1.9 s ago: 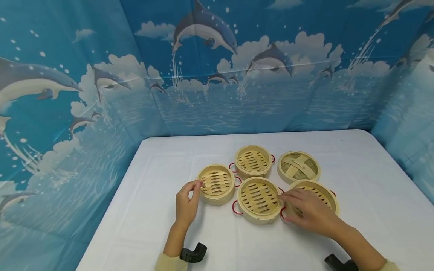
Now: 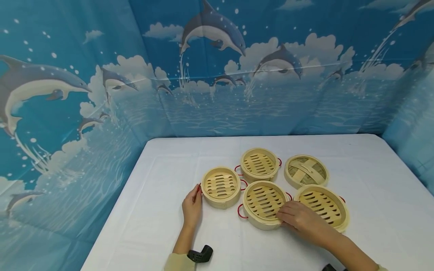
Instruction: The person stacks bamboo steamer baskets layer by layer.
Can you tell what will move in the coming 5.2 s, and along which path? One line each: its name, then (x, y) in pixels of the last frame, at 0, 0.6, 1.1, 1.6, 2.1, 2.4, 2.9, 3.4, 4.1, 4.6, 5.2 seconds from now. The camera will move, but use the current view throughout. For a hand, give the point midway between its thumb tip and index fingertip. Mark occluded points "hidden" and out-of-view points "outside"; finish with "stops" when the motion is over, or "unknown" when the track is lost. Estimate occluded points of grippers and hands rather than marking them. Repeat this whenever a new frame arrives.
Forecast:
bamboo steamer basket with red handles: (264, 204) (263, 201) (248, 180) (233, 175) (224, 176) (220, 178) stops
right hand: (282, 221) (283, 218) (268, 196) (250, 189) (241, 189) (237, 190) (236, 191) (235, 192) (231, 193) (230, 194) (268, 196)

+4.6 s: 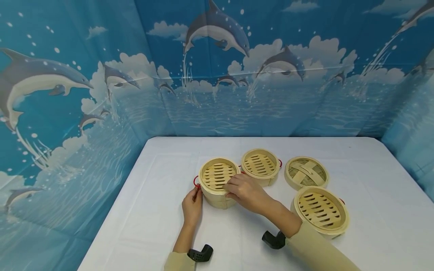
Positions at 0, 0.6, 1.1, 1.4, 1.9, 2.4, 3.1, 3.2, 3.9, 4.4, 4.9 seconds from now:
bamboo steamer basket with red handles: (220, 178) (233, 190) stops
bamboo steamer basket with red handles: (321, 212) (321, 212) (321, 212) (321, 212) (321, 212) (321, 213) (323, 214) (323, 214) (317, 198) (285, 175) (249, 166)
left hand: (207, 187) (207, 188) (207, 188) (208, 188) (207, 188) (207, 188) (201, 173) (203, 173) stops
right hand: (232, 194) (269, 197) (324, 220) (344, 228) (346, 232) (347, 232) (346, 233) (346, 233) (341, 218) (310, 193) (272, 182)

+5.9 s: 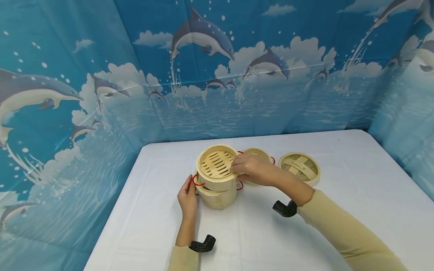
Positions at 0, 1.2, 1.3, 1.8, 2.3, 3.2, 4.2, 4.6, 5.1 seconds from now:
right hand: (241, 179) (232, 182) (232, 183) (231, 185) (228, 186) (257, 144) (275, 165) (274, 170) (275, 169)

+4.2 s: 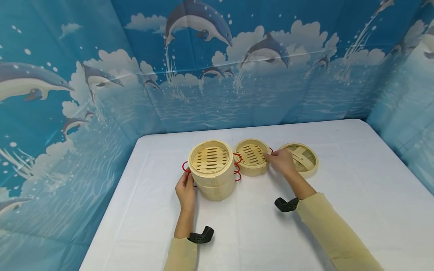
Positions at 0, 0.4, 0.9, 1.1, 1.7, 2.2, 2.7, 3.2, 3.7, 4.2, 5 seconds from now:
bamboo steamer basket with red handles: (252, 157) (252, 157) (252, 157) (252, 158) (252, 157) (252, 156) (253, 141) (252, 127) (244, 127) (227, 139) (213, 149)
left hand: (197, 170) (197, 170) (197, 170) (197, 170) (197, 170) (196, 170) (196, 170) (197, 169) (186, 164) (190, 163) (190, 163)
right hand: (274, 156) (273, 161) (274, 160) (274, 159) (274, 155) (272, 151) (276, 138) (277, 121) (272, 121) (253, 130) (242, 143)

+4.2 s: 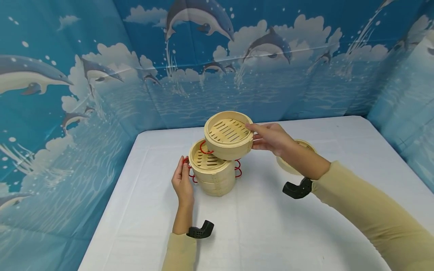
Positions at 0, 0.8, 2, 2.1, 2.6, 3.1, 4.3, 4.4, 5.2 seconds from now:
bamboo steamer basket with red handles: (229, 135) (215, 145) (212, 146) (212, 146) (210, 146) stops
right hand: (254, 127) (243, 140) (241, 137) (242, 136) (238, 137) (237, 140) (234, 148) (234, 147) (276, 143)

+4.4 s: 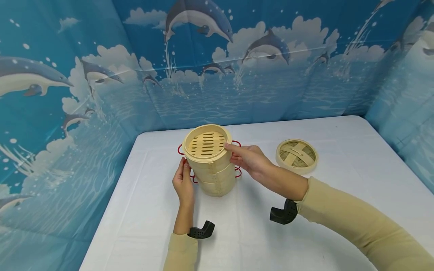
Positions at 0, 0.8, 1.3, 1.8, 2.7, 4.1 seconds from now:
woven bamboo steamer lid: (297, 156) (297, 156) (297, 156) (296, 155) (287, 126) (210, 120)
right hand: (234, 147) (276, 143) (301, 151) (302, 151) (294, 120) (214, 113)

